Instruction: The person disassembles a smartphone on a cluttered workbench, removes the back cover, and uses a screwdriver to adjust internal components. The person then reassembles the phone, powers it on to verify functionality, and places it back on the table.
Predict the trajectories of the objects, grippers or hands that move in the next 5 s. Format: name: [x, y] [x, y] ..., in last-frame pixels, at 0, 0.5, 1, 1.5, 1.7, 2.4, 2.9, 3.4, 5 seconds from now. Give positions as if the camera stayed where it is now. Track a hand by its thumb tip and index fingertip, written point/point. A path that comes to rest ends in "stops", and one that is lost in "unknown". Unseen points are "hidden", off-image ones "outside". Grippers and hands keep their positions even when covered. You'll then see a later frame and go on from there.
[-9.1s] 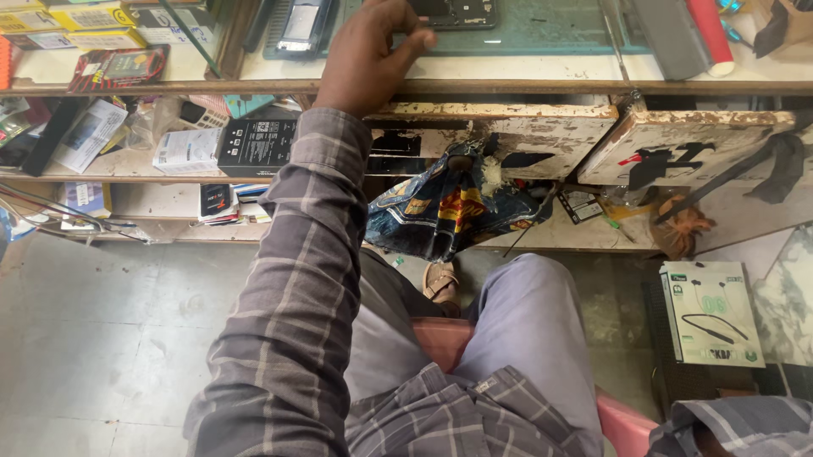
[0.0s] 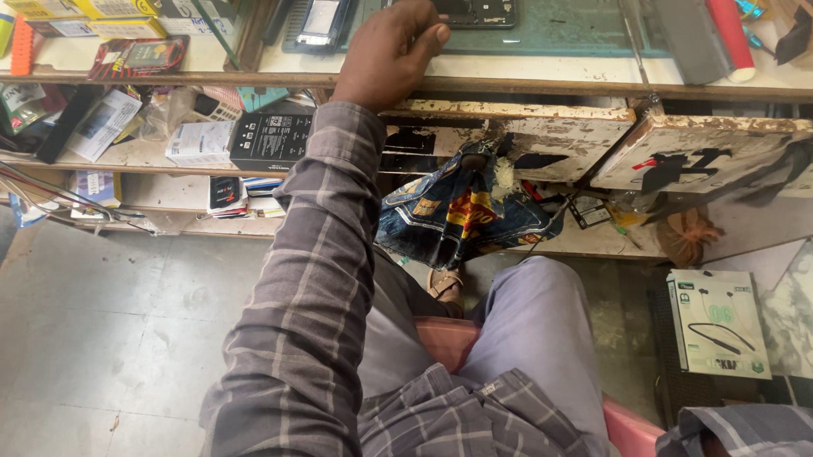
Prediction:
smartphone with blue screen and purple back: hidden hidden hidden [577, 272] [518, 271] [452, 296] [446, 296] [359, 243] [303, 116]
left hand: [443, 26]/[422, 42] [458, 33]/[419, 53] [455, 38]/[451, 33] [450, 73]/[437, 84] [451, 240]/[450, 216] [467, 337]/[443, 264] [482, 342]/[446, 267] [378, 238]/[370, 243] [335, 368]/[328, 348]

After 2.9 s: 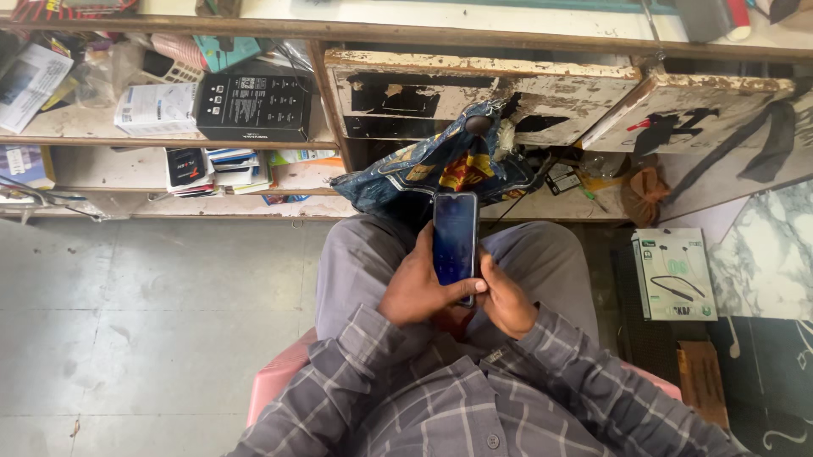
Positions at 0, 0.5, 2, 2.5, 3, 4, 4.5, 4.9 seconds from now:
smartphone with blue screen and purple back: [455, 244] [351, 193] [272, 35] stops
long thin metal tool: [650, 19] [650, 19] [650, 19] [650, 19] [650, 19] [629, 74] [644, 66] [667, 54]
left hand: [483, 288]/[438, 215] [362, 188]/[350, 195] [327, 328]/[316, 308] unknown
right hand: [494, 254]/[457, 243] [472, 276]/[449, 249] [615, 369]/[617, 341] [601, 330]/[607, 318] [602, 333]/[610, 328] [652, 25]/[669, 19] [654, 40]/[676, 42] [681, 28]/[703, 29]

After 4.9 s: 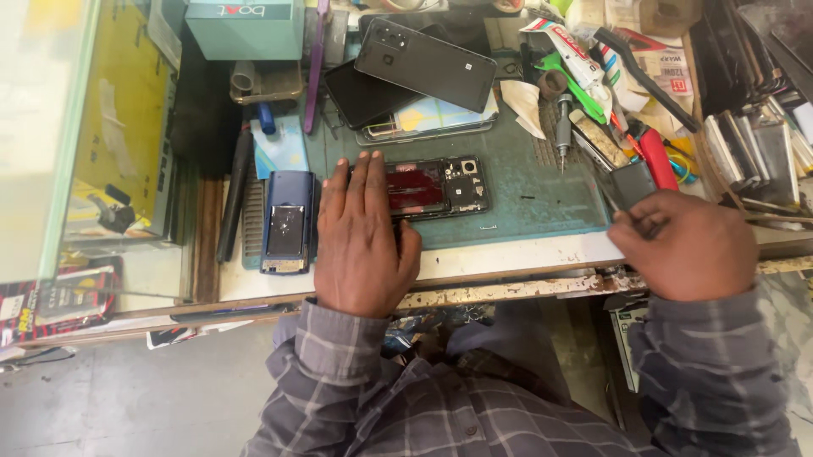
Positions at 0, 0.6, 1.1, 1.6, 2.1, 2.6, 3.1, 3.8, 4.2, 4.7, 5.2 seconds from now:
long thin metal tool: [607, 201] [612, 205] [583, 189] [574, 180] [563, 151] stops
left hand: [399, 222]/[369, 154] [408, 222]/[377, 153] [408, 222]/[384, 155] stops
right hand: [616, 218]/[636, 216] [621, 226]/[637, 221] [596, 220]/[599, 209] [586, 214]/[589, 201] [521, 231]/[522, 222] [520, 244]/[521, 234] [541, 219]/[544, 207] [530, 201]/[533, 190] [527, 205]/[537, 200] [526, 207]/[535, 202] [529, 205]/[528, 196]

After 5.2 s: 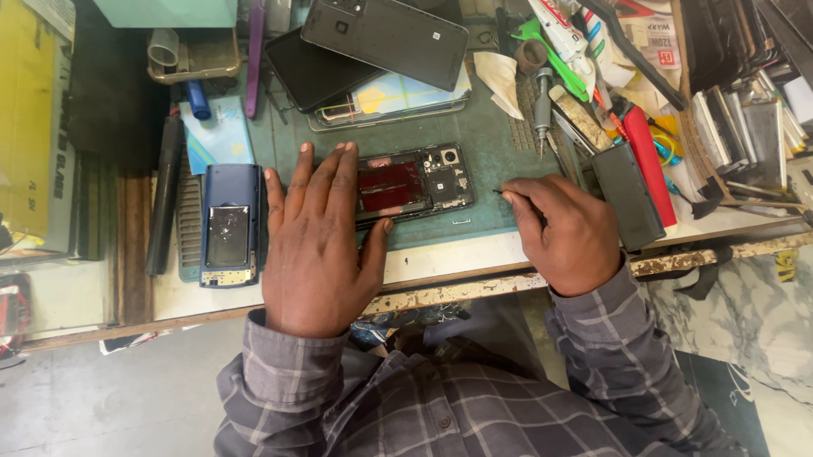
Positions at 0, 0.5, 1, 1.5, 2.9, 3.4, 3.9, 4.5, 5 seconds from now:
long thin metal tool: [559, 157] [557, 169] [538, 153] [575, 204] stops
left hand: [381, 222]/[345, 147] [381, 220]/[344, 143] [379, 218]/[342, 140] [397, 233]/[387, 185] [488, 336]/[492, 326] [488, 338]/[493, 328] [493, 353]/[495, 339] stops
right hand: [512, 195]/[511, 184] [571, 192]/[570, 174] [541, 190]/[542, 183] [546, 243]/[539, 248] [519, 336]/[502, 326] [513, 342]/[503, 328] [515, 349]/[513, 343] [522, 339]/[511, 338] [520, 344]/[508, 336]

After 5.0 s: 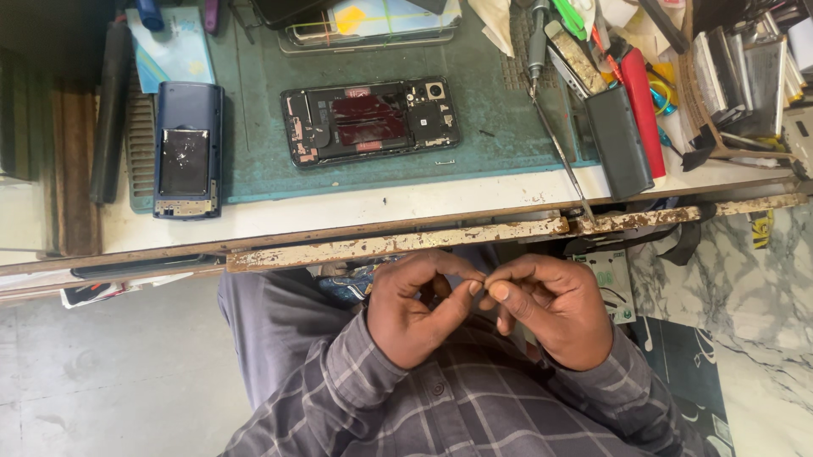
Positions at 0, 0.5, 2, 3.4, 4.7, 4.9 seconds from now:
left hand: [473, 289]/[475, 278] [473, 287]/[475, 280] [466, 296]/[470, 286] outside/[506, 428] [333, 151]/[336, 91] [336, 159]/[331, 78]
right hand: [502, 290]/[490, 285] [499, 290]/[491, 279] [512, 142]/[517, 137] [492, 203]/[498, 193] [471, 199]/[477, 193] [469, 197]/[476, 190]

